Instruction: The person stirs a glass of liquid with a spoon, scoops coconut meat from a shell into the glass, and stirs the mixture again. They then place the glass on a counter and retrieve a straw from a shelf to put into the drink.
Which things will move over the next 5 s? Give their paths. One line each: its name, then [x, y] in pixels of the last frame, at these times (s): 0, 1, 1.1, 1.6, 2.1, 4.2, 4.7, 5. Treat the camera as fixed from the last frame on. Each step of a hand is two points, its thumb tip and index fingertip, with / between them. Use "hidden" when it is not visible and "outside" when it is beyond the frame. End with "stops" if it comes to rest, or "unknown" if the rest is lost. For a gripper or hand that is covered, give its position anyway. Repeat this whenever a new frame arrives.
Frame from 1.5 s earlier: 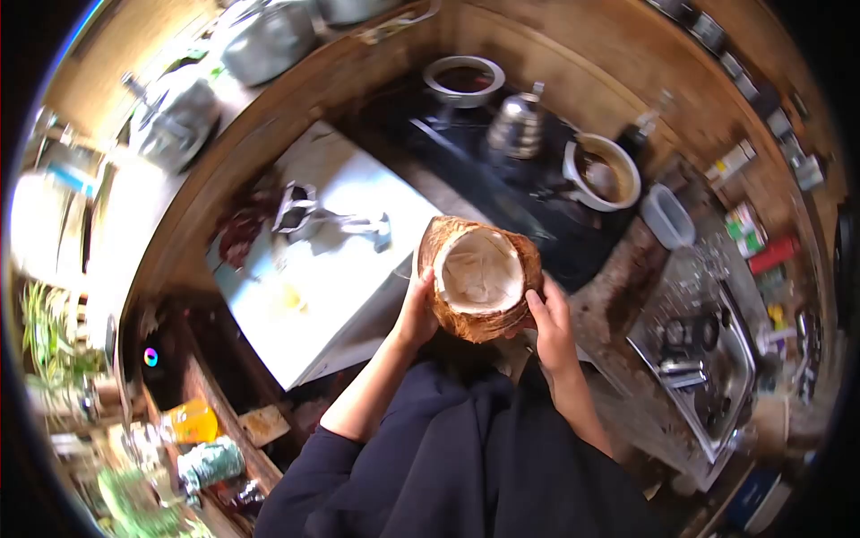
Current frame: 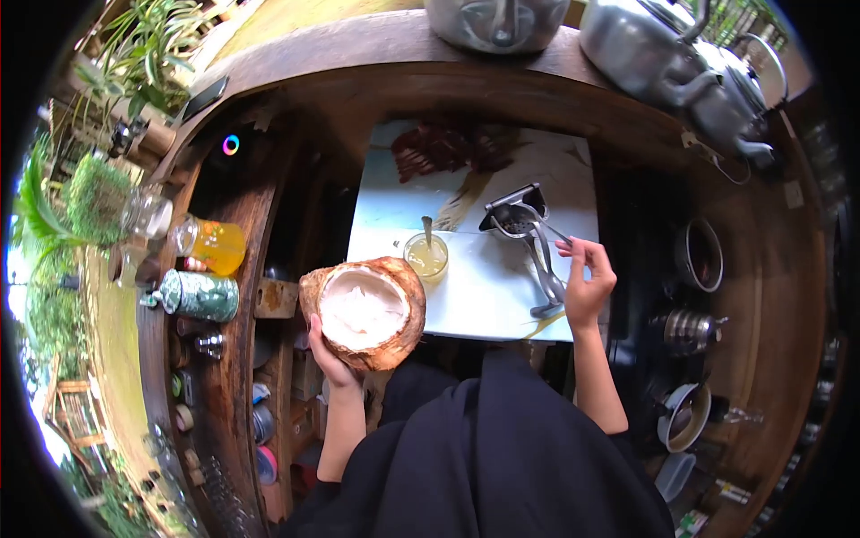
opened coconut shell: [364, 312] [354, 281] [358, 276] [364, 270] [369, 265] hidden [359, 271] [349, 272]
long metal spoon: [548, 227] [366, 302] [381, 298] [409, 287] [426, 272] [440, 264] [460, 266] [441, 271]
left hand: [308, 319]/[330, 295] [323, 276]/[319, 255] [328, 271]/[323, 250] unknown
right hand: [573, 245]/[568, 244] [397, 321]/[396, 315] [405, 319]/[405, 313] [435, 303]/[433, 298] [456, 292]/[455, 288] [470, 284]/[470, 280] [484, 292]/[486, 289] [466, 294]/[466, 288]

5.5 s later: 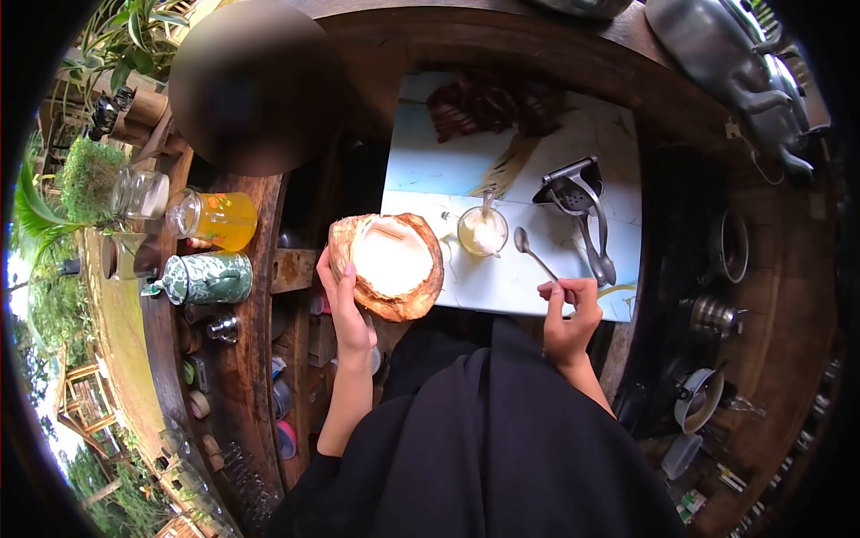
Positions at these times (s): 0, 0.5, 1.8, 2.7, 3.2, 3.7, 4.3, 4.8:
opened coconut shell: [396, 264] [389, 267] [521, 347] [610, 486] [650, 477] stops
right hand: [558, 288]/[562, 286] [562, 286]/[566, 287] [580, 343]/[559, 325] [611, 511]/[612, 499] [654, 502]/[647, 496] [656, 479]/[664, 478] [521, 325]/[531, 311] [461, 265]/[493, 233]

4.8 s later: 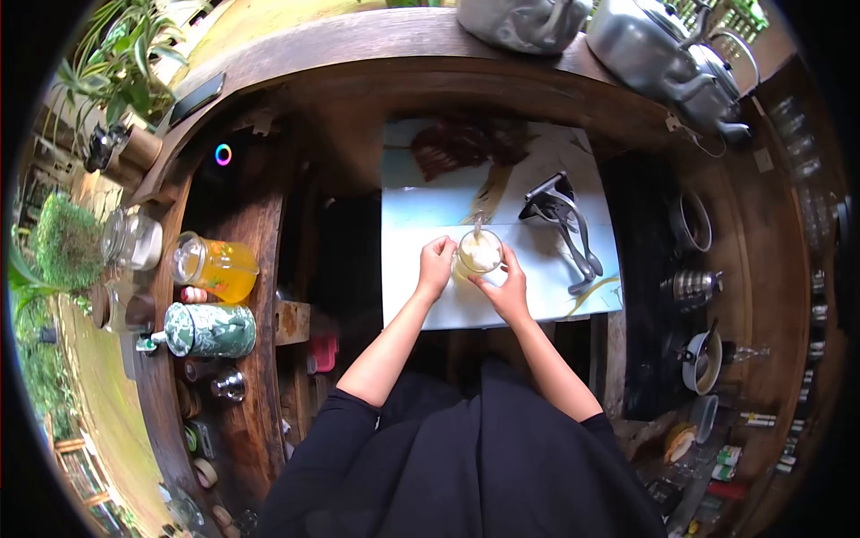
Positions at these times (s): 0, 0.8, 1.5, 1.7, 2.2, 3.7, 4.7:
glass mug of yellow drink with stirring spoon: [478, 256] [388, 488] outside outside outside outside hidden
left hand: [453, 239]/[454, 254] [367, 510]/[375, 517] outside outside outside outside outside
right hand: [473, 277]/[496, 244] [412, 503]/[377, 481] outside outside outside outside outside

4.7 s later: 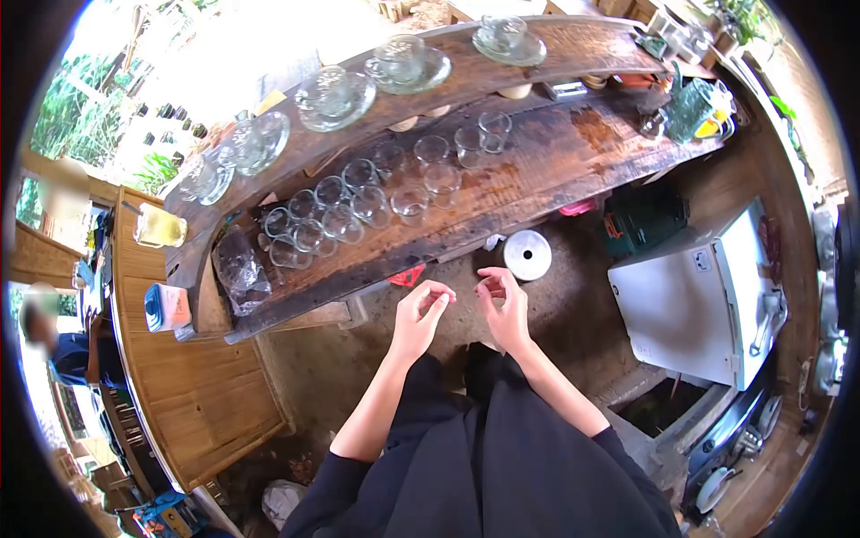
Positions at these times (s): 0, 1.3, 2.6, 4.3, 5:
white paper-wrapped straw: hidden hidden hidden [499, 268] [486, 322]
left hand: [447, 297]/[451, 296] [490, 229]/[498, 223] [487, 234]/[494, 224] [491, 230]/[492, 227] [448, 331]/[447, 328]
right hand: [483, 287]/[484, 272] [532, 199]/[533, 198] [485, 112]/[494, 105] [498, 269]/[502, 268] [496, 308]/[498, 306]

